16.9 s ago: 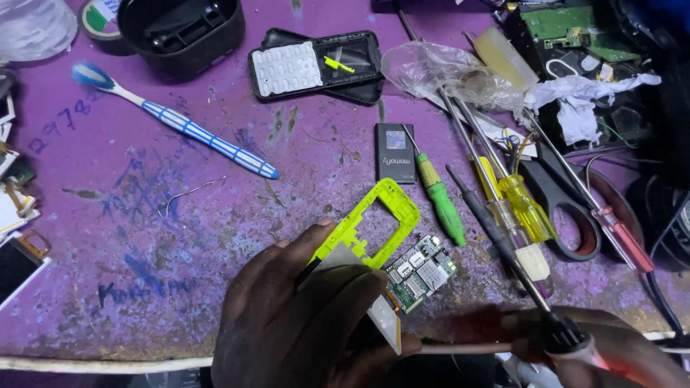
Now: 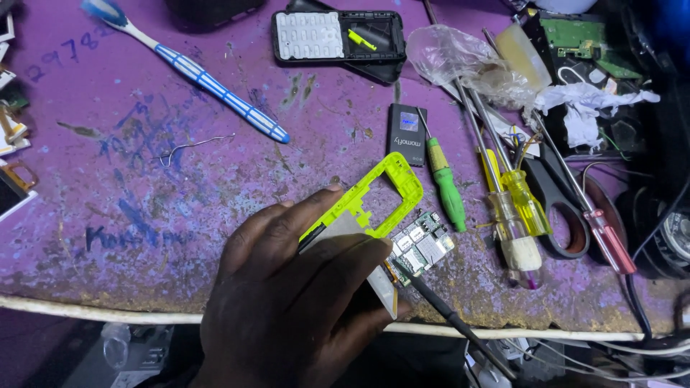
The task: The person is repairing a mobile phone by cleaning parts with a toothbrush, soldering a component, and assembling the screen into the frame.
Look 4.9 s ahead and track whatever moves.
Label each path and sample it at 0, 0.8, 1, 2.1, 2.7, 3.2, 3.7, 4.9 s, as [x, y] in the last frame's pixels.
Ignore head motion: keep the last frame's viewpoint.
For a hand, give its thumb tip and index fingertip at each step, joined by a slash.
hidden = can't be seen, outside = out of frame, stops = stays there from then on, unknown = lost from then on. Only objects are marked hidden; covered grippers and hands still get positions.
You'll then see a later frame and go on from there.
soldering iron with glowing red handle: hidden hidden outside [644, 362] [624, 352] [611, 340] [632, 363] [632, 363]
lime green phone frame: [361, 210] [361, 212] [363, 213] [353, 227] [353, 227] [353, 227] [353, 227] [352, 207]
phone circuit board with attached screen: [401, 262] [394, 265] [395, 263] [393, 270] [393, 270] [393, 270] [393, 270] [383, 262]
left hand: [386, 313]/[383, 253] [412, 320]/[387, 255] [412, 326]/[392, 260] outside/[567, 366] [586, 357]/[597, 382] outside [299, 358]/[294, 277] [357, 352]/[345, 246]

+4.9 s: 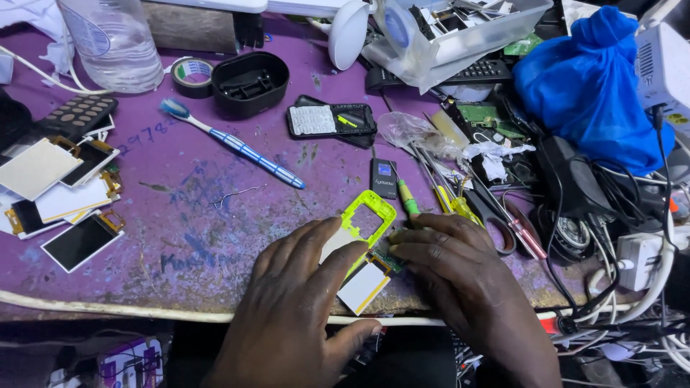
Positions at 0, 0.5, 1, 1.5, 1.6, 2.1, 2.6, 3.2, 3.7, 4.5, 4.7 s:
lime green phone frame: [357, 230] [358, 236] [355, 260] [345, 253] [350, 253] [369, 251] [368, 216] [365, 224] [364, 225] [364, 235] [365, 240]
phone circuit board with attached screen: [383, 265] [370, 254] [354, 251] [345, 250] [348, 250] [366, 249] [365, 216] [363, 223] [364, 224] [363, 236] [363, 241]
left hand: [374, 329]/[362, 244] [368, 311]/[364, 242] [350, 296]/[348, 229] [322, 292]/[340, 230] [321, 293]/[343, 230] [350, 280]/[376, 223] [368, 241]/[358, 201] [371, 228]/[350, 197] [375, 234]/[352, 195] [374, 244]/[357, 207] [375, 247]/[357, 213]
right hand: [420, 270]/[392, 252] [408, 244]/[372, 232] [380, 235]/[352, 215] [410, 272]/[406, 214] [416, 281]/[423, 209] [399, 280]/[406, 215] [396, 253]/[422, 192] [404, 249]/[385, 211] [395, 260]/[386, 226] [394, 253]/[385, 244] [392, 253]/[389, 247]

